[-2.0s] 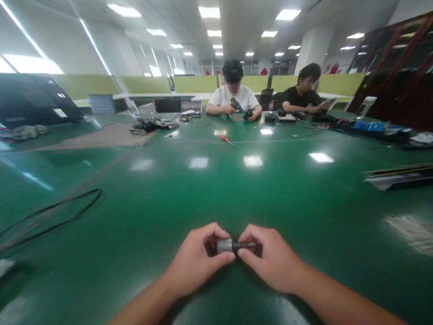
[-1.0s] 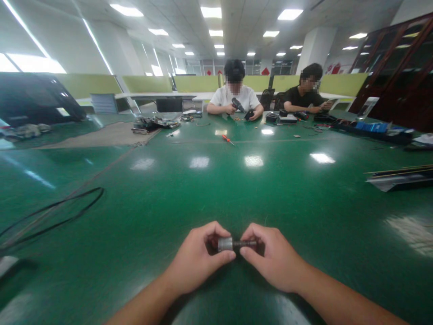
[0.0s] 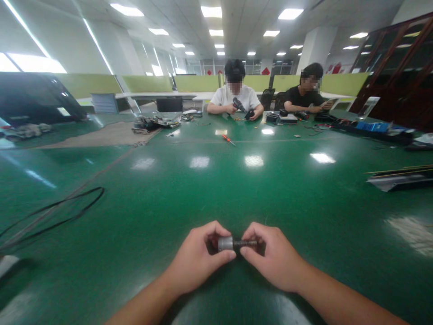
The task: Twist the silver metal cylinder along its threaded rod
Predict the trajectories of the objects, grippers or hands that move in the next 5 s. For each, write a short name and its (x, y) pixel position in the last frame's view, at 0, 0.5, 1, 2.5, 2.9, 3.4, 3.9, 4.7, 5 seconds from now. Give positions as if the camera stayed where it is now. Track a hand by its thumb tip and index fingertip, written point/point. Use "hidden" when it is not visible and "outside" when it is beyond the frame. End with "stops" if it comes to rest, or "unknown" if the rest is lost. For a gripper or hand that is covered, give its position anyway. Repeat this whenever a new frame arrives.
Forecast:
left hand: (234, 253)/(230, 244) (234, 251)/(230, 243) (234, 252)/(229, 242) (233, 250)/(225, 239) (232, 250)/(225, 239) (231, 248)/(223, 238) stops

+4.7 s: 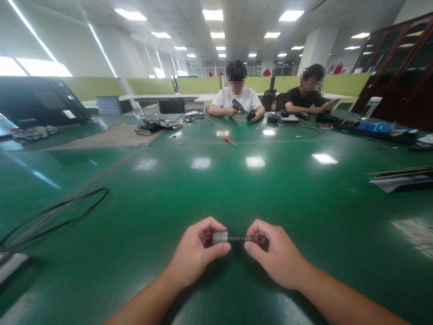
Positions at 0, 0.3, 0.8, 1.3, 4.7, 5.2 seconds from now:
right hand: (248, 245)/(249, 246) (249, 243)/(250, 245) (249, 243)/(251, 244) (249, 241)/(251, 242) (246, 279)/(229, 270) (245, 281)/(228, 270)

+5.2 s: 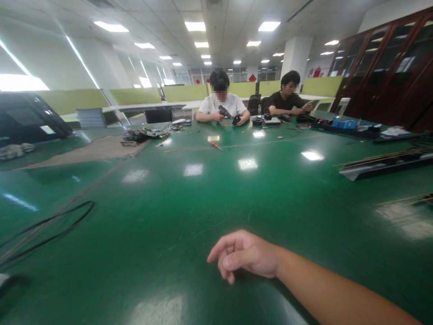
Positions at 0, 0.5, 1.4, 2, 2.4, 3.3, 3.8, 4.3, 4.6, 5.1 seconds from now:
silver cylinder on threaded rod: hidden (174, 261) (221, 241) stops
right hand: (222, 268)/(211, 264) (233, 250)/(225, 235) (234, 245)/(224, 236) (229, 245)/(222, 242) (229, 244)/(223, 242) stops

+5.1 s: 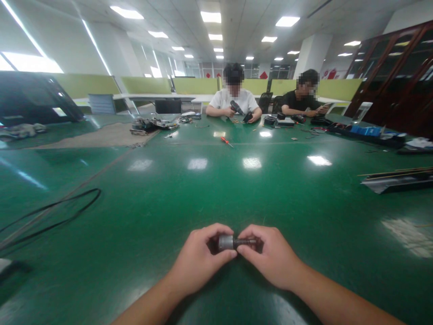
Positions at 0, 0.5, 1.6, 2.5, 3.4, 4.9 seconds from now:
left hand: (234, 253)/(235, 240) (233, 253)/(235, 241) (233, 248)/(234, 238) (232, 246)/(232, 236) (231, 244)/(231, 235) (230, 242)/(229, 232)
right hand: (241, 249)/(238, 248) (242, 249)/(239, 248) (242, 246)/(241, 248) (242, 245)/(241, 247) (242, 243)/(243, 246) (244, 241)/(244, 244)

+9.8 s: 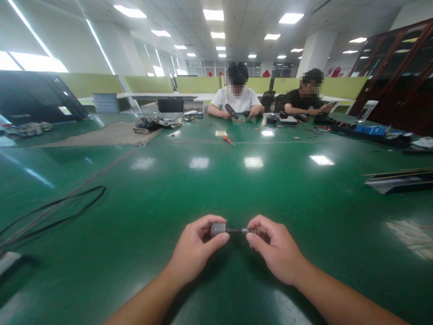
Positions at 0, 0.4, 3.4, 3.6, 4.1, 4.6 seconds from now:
right hand: (249, 236)/(248, 239) (249, 235)/(248, 238) (237, 239)/(230, 250) (238, 237)/(232, 248) (238, 238)/(232, 249) (255, 225)/(244, 214)

